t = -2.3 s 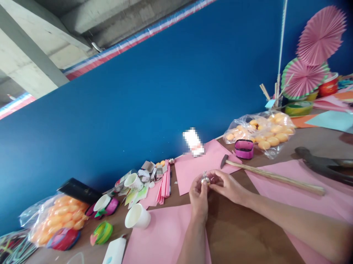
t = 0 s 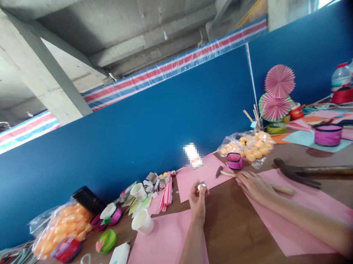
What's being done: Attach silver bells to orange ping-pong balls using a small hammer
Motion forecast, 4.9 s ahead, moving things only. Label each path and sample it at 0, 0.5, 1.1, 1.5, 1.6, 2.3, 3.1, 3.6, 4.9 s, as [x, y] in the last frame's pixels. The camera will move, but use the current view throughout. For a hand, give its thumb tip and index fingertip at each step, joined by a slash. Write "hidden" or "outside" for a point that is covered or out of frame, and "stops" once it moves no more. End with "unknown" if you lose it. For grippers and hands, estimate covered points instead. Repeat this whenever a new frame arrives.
small wooden-handled hammer: [252, 180] [253, 181] [253, 181] [248, 189] [248, 190] [237, 209] [236, 214] stops
orange ball with silver bell: [201, 188] [201, 177] [192, 194] [195, 196] [196, 196] [198, 197] [198, 199] [198, 198] [200, 197]
left hand: [204, 186]/[200, 179] [204, 184]/[196, 170] [192, 190]/[189, 186] [203, 196]/[194, 188] [203, 196]/[194, 188] [203, 196]/[200, 192] [203, 198]/[198, 191] [205, 200]/[196, 191] [206, 199]/[199, 191]

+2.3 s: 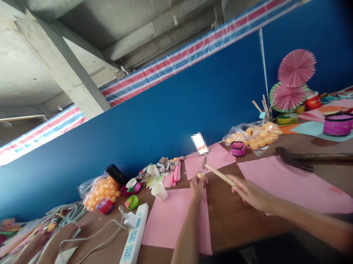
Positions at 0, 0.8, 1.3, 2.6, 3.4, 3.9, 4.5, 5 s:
small wooden-handled hammer: [231, 182] [229, 184] [227, 187] [229, 186] [229, 187] [228, 184] [228, 186] [229, 189]

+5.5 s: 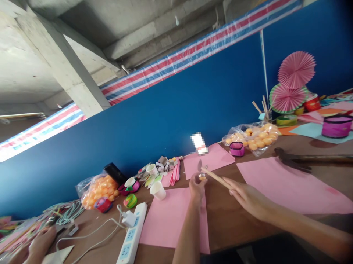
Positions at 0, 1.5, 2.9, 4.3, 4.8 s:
small wooden-handled hammer: [227, 186] [227, 187] [224, 191] [233, 174] [239, 171]
left hand: [205, 174]/[199, 171] [204, 175]/[199, 173] [195, 171]/[200, 173] [199, 173]/[199, 173] [199, 174]/[198, 173]
right hand: [232, 190]/[222, 177] [231, 189]/[221, 177] [224, 191]/[217, 183] [237, 175]/[230, 168] unknown

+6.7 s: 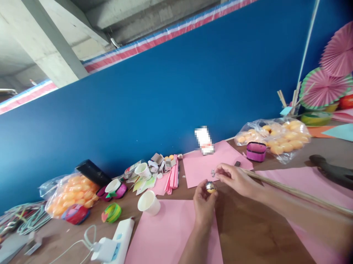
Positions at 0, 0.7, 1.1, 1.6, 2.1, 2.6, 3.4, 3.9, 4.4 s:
right hand: [218, 174]/[217, 176] [218, 184]/[219, 186] [218, 186]/[219, 190] [219, 186]/[220, 190] [218, 187]/[219, 192] stops

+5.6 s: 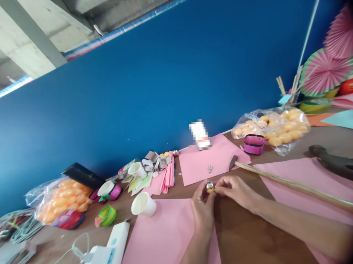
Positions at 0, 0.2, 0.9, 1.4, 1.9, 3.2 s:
left hand: [215, 191]/[209, 181] [215, 191]/[209, 181] [215, 191]/[207, 180] [215, 190]/[206, 178] [209, 187]/[207, 181] [213, 189]/[208, 183]
right hand: [215, 188]/[217, 191] [215, 188]/[217, 191] [214, 188]/[217, 190] [214, 184]/[216, 187] [214, 186]/[208, 181] [215, 189]/[207, 180]

